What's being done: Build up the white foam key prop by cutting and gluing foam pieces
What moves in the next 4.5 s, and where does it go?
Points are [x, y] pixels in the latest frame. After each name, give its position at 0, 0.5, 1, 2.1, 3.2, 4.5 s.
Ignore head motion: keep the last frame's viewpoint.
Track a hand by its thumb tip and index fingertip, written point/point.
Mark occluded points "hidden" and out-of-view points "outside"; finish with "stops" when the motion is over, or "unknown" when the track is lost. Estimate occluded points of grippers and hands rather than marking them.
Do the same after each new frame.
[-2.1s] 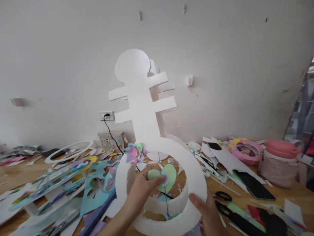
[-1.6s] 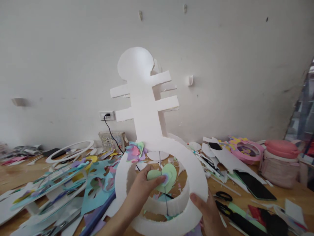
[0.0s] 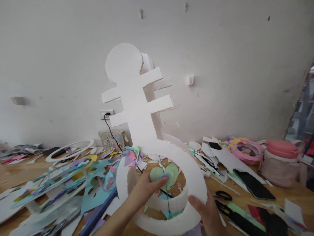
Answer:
white foam key prop: [146, 142] [147, 142] [146, 142] [163, 135] [160, 135] [149, 142]
green layered foam heart: [166, 176] [166, 178] [165, 179] [169, 168] [165, 169] [165, 177]
left hand: [170, 176]/[166, 183] [170, 180]/[164, 187] [166, 177]/[161, 182] [175, 202]/[172, 178] [166, 176]/[156, 161] [169, 175]/[164, 179]
right hand: [189, 193]/[190, 177] [188, 193]/[189, 177] [189, 193]/[190, 176] [194, 183]/[193, 175] [194, 182]/[194, 172] [189, 188]/[189, 177]

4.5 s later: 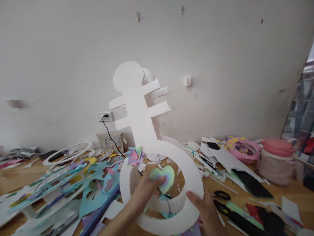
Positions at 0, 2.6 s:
white foam key prop: [147, 143] [157, 141]
green layered foam heart: [164, 178] [164, 170]
left hand: [168, 176]/[163, 180] [154, 170]/[156, 161]
right hand: [187, 189]/[188, 177] [188, 178]/[184, 176]

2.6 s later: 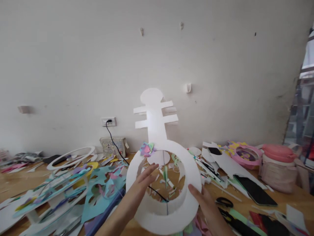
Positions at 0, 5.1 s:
white foam key prop: [158, 146] [175, 141]
green layered foam heart: [165, 174] [167, 164]
left hand: [156, 174]/[158, 166] [148, 168]/[143, 158]
right hand: [189, 183]/[185, 181] [206, 156]/[206, 145]

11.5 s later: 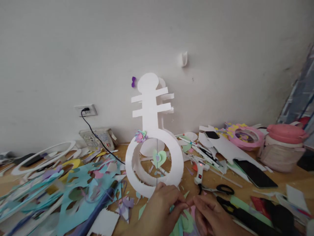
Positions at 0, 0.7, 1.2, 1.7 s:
left hand: [184, 201]/[185, 208] [150, 208]/[153, 219] [147, 206]/[155, 209] [137, 180]/[137, 174]

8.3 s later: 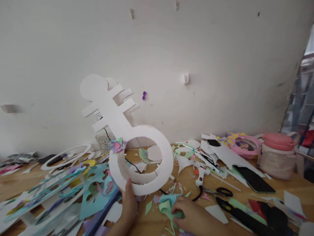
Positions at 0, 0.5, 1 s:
green and teal foam scraps: [169, 208] [170, 216] [174, 215]
right hand: [175, 222]/[169, 218] [175, 213]/[168, 217] [177, 188]/[178, 172]

